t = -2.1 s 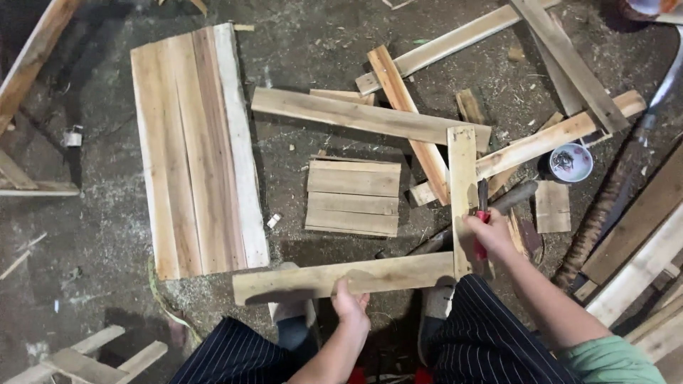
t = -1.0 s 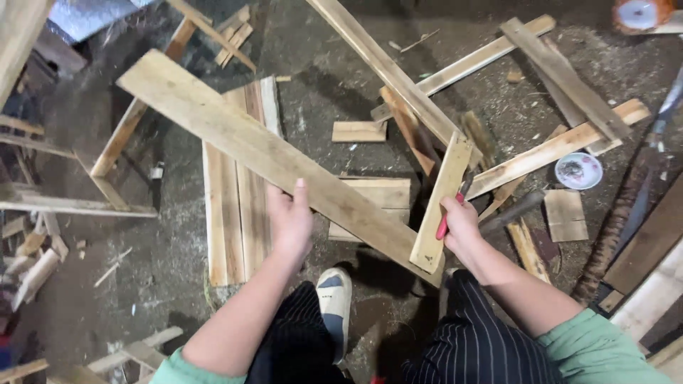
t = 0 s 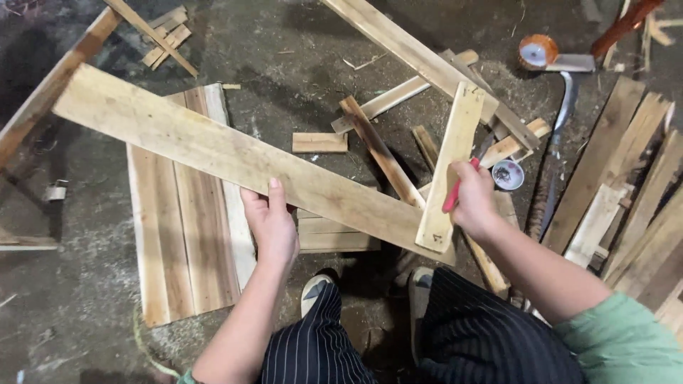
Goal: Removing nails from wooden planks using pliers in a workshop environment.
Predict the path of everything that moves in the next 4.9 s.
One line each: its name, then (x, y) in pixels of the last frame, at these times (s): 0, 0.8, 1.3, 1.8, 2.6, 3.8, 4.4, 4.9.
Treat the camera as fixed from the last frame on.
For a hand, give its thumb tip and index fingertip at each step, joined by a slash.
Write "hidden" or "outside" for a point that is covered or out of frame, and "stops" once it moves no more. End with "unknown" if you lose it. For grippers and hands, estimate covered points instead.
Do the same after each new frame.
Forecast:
red-handled pliers: (467, 173) (377, 185) (359, 179) (365, 187) (365, 192) (291, 281) (369, 255) (375, 250)
short pale wooden plank: (450, 167) (363, 189) (346, 182) (354, 186) (348, 183) stops
long wooden plank: (254, 165) (237, 230) (240, 244) (265, 247) (267, 247) (276, 248) (273, 238) (287, 257)
long wooden plank: (400, 45) (275, 105) (253, 108) (264, 114) (261, 114) (324, 159) hidden hidden
left hand: (270, 180)/(258, 169) (226, 230)/(221, 227) (233, 246)/(232, 246) (246, 252)/(249, 256) (253, 249)/(255, 258) (269, 276)/(286, 270) (320, 252)/(315, 231) (312, 257)/(297, 237)
right hand: (453, 163)/(459, 168) (364, 189)/(372, 189) (350, 181)/(355, 184) (351, 192)/(363, 189) (356, 200)/(363, 190) (299, 300)/(303, 287) (365, 277)/(373, 267) (371, 270)/(378, 261)

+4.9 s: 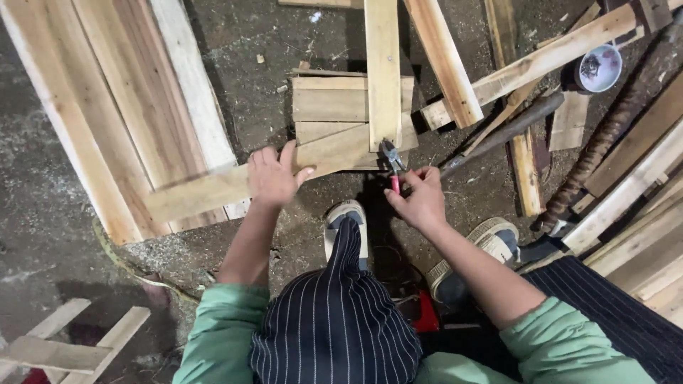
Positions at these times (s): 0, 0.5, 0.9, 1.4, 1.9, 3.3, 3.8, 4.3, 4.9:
red-handled pliers: (396, 167) (402, 165) (399, 164) (396, 168) (423, 153) (406, 167) (387, 182) (396, 170) (401, 168)
left hand: (312, 171)/(291, 143) (360, 172)/(356, 133) (364, 172)/(360, 136) stops
right hand: (389, 194)/(399, 182) (393, 192)/(405, 181) (393, 186)/(403, 178) (386, 197)/(408, 186) (435, 159)/(433, 153) (403, 189)/(421, 168) (370, 183)/(380, 187) (380, 193)/(405, 184) (391, 194)/(413, 170)

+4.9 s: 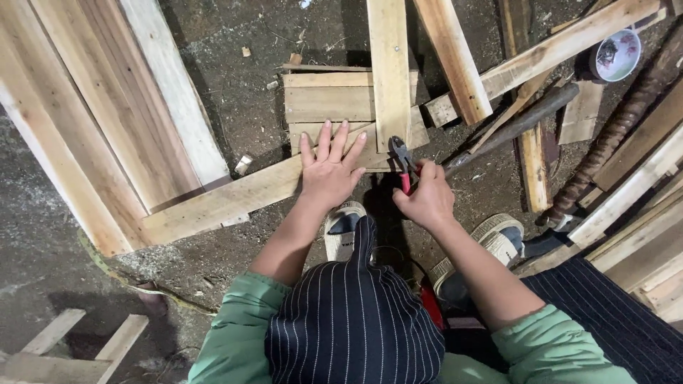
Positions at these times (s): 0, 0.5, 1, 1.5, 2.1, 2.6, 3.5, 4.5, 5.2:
red-handled pliers: (404, 165) (402, 172) (398, 175) (401, 185) (463, 182) (416, 173) (410, 166) (449, 173) (431, 214)
short pale wooden plank: (390, 70) (390, 70) (390, 70) (390, 70) (390, 70) (390, 70) (390, 70) (437, 55) (397, 64)
left hand: (363, 169)/(363, 135) (370, 164)/(367, 131) (372, 166)/(373, 135) (371, 166)/(374, 136) (370, 166)/(373, 133) (370, 164)/(373, 134) (370, 166)/(372, 134) (372, 164)/(374, 133) (409, 75)/(427, 86)
right hand: (394, 193)/(417, 167) (388, 194)/(403, 191) (382, 193)/(399, 190) (383, 168)/(388, 177) (439, 199)/(445, 187) (408, 201)/(419, 189) (408, 186)/(418, 173) (428, 195)/(432, 180) (433, 254)/(443, 231)

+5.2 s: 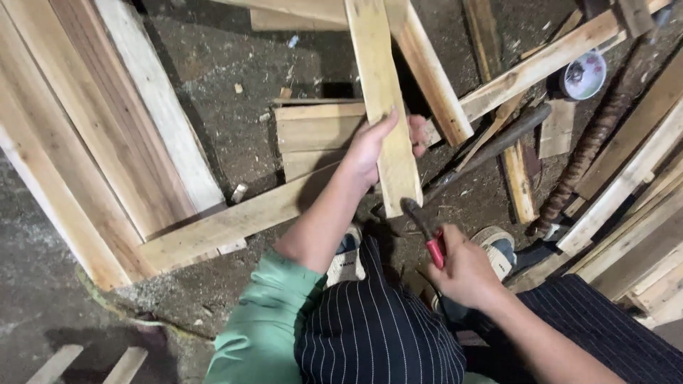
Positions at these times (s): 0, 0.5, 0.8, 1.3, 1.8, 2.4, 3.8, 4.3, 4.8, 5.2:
red-handled pliers: (427, 235) (428, 220) (412, 228) (397, 229) (529, 144) (596, 109) (412, 174) (414, 171) stops
short pale wooden plank: (384, 101) (366, 131) (359, 144) (351, 144) (335, 141) (324, 144) (326, 213) (332, 211) (323, 211) (319, 208)
long wooden plank: (299, 9) (313, 50) (366, 65) (357, 64) (258, 57) (287, 35) (342, 100) stops
left hand: (396, 108)/(414, 116) (381, 124)/(391, 124) (373, 140)/(382, 134) (363, 142)/(370, 131) (347, 142)/(360, 140) (339, 167)/(345, 164) (334, 239)/(315, 209) (339, 248)/(303, 212) (325, 238)/(294, 221) (322, 234)/(292, 215)
right hand: (431, 274)/(439, 250) (441, 218)/(443, 199) (441, 242)/(412, 226) (418, 247)/(408, 236) (493, 155)/(515, 141) (570, 119)/(581, 120) (427, 200)/(424, 182) (427, 186)/(432, 157) (443, 197)/(434, 170) (448, 193)/(432, 167)

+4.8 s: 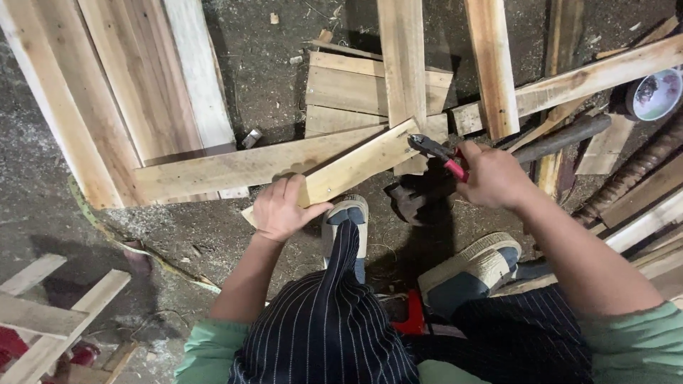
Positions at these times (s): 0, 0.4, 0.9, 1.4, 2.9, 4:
red-handled pliers: (442, 156) (445, 154) (447, 149) (443, 154) (397, 169) (405, 178)
short pale wooden plank: (336, 177) (333, 174) (334, 167) (331, 174) (291, 152) (298, 164)
left hand: (330, 205)/(302, 181) (328, 200)/(301, 174) (327, 195)/(303, 162) (290, 202)/(301, 174) (346, 136)/(341, 119) (372, 116)/(360, 119)
right hand: (464, 192)/(461, 161) (472, 189)/(461, 158) (466, 184)/(459, 165) (445, 194)/(455, 161) (382, 200)/(405, 183) (387, 195)/(396, 193)

